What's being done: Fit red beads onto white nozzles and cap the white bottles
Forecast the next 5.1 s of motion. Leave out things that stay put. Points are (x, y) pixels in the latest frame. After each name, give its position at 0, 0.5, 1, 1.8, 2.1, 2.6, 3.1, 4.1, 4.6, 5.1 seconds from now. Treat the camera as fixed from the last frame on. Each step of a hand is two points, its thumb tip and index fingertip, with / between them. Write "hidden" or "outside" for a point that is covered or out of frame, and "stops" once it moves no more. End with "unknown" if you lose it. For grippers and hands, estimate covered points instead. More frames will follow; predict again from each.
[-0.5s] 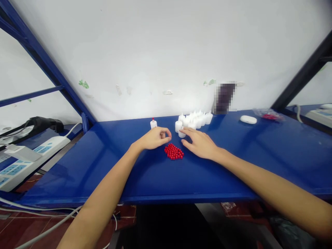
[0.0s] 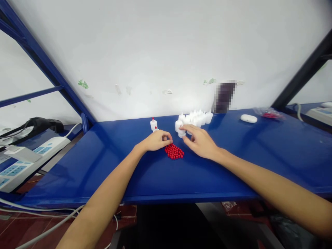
white nozzle cap: (182, 131) (181, 132) (182, 138) (180, 143) (180, 141) (181, 137) (181, 141) (151, 125) (154, 127) hidden
red bead: hidden hidden hidden (173, 135) (175, 134) (177, 132) (180, 137) (160, 128) (153, 124) hidden
left hand: (173, 142)/(172, 145) (172, 140)/(171, 143) (172, 138)/(171, 141) (173, 134)/(172, 138) (177, 132)/(175, 137) (182, 140)/(178, 136) (180, 143)/(181, 141) (151, 121)/(146, 129) (156, 126)/(153, 126) (160, 126)/(159, 128)
right hand: (184, 137)/(178, 130) (184, 138)/(178, 132) (185, 139)/(179, 137) (182, 144)/(179, 144) (182, 141)/(180, 142) (183, 138)/(181, 138) (181, 144)/(176, 131) (183, 139)/(179, 137) stops

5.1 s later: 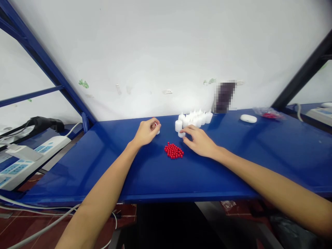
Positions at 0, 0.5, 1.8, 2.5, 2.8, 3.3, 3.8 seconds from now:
white nozzle cap: (182, 134) (180, 135) (181, 138) (182, 138) (182, 140) (181, 136) (155, 121)
red bead: hidden hidden (177, 130) (181, 133) (181, 136) (178, 132) hidden
left hand: (160, 126)/(159, 128) (171, 139)/(168, 141) (178, 129)/(177, 132) (185, 140)/(182, 136) (185, 145)/(180, 141) (184, 141)/(178, 134) (158, 123)/(155, 118)
right hand: (184, 137)/(179, 134) (184, 139)/(179, 133) (182, 138)/(182, 137) (182, 141)/(183, 132) (181, 142)/(182, 137) (181, 139)/(183, 135) (178, 137)/(174, 123)

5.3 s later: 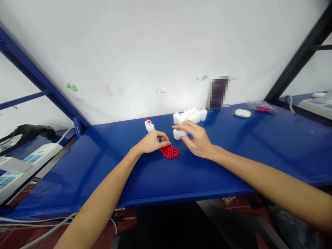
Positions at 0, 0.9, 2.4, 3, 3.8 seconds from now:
white nozzle cap: (179, 132) (176, 137) (179, 140) (157, 134) hidden
red bead: hidden (168, 134) hidden (155, 131) (154, 130)
left hand: (172, 143)/(169, 145) (170, 134)/(168, 138) (181, 143)/(177, 141) (161, 140)/(156, 135) (175, 143)/(172, 145)
right hand: (184, 133)/(173, 129) (177, 137)/(175, 136) (179, 142)/(170, 132) (178, 138)/(175, 132) (181, 135)/(175, 131)

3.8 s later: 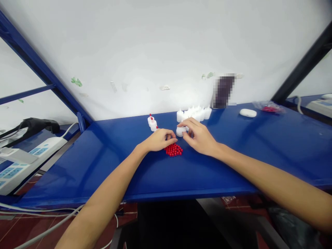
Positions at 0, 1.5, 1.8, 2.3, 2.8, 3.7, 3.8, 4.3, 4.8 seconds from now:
white nozzle cap: (181, 130) (181, 132) (183, 135) (180, 131) (155, 125) hidden hidden hidden hidden
red bead: hidden (180, 128) (180, 127) (179, 126) (153, 121) (157, 124) stops
left hand: (178, 140)/(175, 143) (184, 135)/(181, 131) (185, 135)/(184, 136) (183, 132)/(182, 131) (159, 129)/(156, 124) (173, 133)/(172, 137) (175, 136)/(173, 141) (175, 139)/(173, 138) (173, 133)/(171, 136)

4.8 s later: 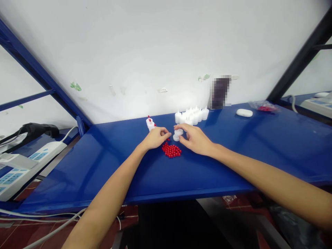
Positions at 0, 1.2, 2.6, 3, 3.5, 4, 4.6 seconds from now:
white nozzle cap: (178, 132) (180, 132) (181, 136) (180, 135) (184, 135) (183, 139) (151, 124)
red bead: hidden hidden (174, 130) (176, 132) (182, 130) (183, 134) hidden
left hand: (172, 134)/(170, 138) (167, 138)/(167, 140) (175, 128)/(171, 126) (177, 131)/(175, 128) (186, 139)/(183, 121) (186, 142)/(179, 134) (156, 125)/(156, 120)
right hand: (181, 137)/(174, 130) (181, 132)/(179, 131) (183, 136)/(181, 137) (181, 136)/(181, 135) (182, 137)/(182, 125) (182, 140)/(182, 137) (181, 134)/(178, 131)

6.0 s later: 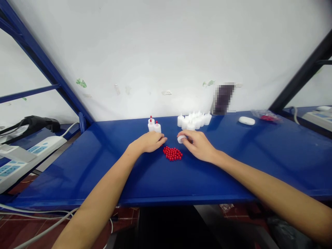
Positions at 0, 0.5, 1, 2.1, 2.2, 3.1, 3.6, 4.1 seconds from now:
white nozzle cap: (182, 139) (180, 141) (180, 140) (181, 143) (182, 144) (186, 142) (177, 137) (154, 136)
red bead: hidden (171, 134) (177, 131) (178, 139) (178, 141) (181, 140) (163, 135) (152, 132)
left hand: (167, 139)/(161, 145) (172, 135)/(169, 138) (178, 127)/(177, 133) (185, 145)/(174, 146) (185, 145)/(174, 149) (192, 146)/(174, 146) (181, 134)/(173, 145) (159, 140)/(149, 139)
right hand: (182, 138)/(178, 140) (181, 143)/(180, 142) (183, 141)/(181, 140) (180, 145)/(177, 131) (181, 146)/(176, 132) (188, 146)/(177, 135) (179, 140)/(174, 133) (193, 130)/(191, 120)

